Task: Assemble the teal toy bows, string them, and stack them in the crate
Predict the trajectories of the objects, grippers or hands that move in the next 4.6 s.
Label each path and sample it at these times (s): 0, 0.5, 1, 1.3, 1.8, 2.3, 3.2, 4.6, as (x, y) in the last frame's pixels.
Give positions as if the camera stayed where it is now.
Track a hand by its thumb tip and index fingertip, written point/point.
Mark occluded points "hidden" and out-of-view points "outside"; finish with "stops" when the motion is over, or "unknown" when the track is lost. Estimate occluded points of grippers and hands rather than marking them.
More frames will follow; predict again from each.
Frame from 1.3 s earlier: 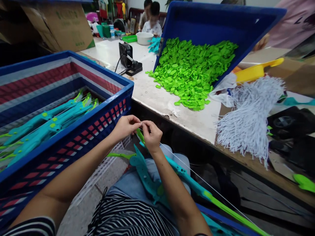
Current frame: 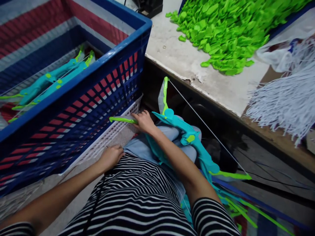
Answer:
teal toy bow with green tips: (163, 157) (170, 161) (172, 162) (171, 169) (170, 170) (170, 170) (166, 169) (165, 164)
white bow string: (172, 181) (159, 170) (150, 171) (138, 162) (141, 158) (142, 158) (144, 155) (157, 156)
left hand: (124, 153)/(123, 155) (135, 136)/(132, 140) (143, 142)/(143, 143) (127, 118)/(125, 120) (129, 107)/(130, 111) (129, 106)/(130, 109) (137, 107)/(135, 105) (139, 95)/(135, 100)
right hand: (132, 124)/(131, 114) (138, 123)/(136, 112) (140, 125)/(138, 114) (144, 125)/(141, 115) (143, 127)/(141, 116) (143, 127)/(141, 116) (132, 105)/(133, 109) (138, 100)/(132, 92)

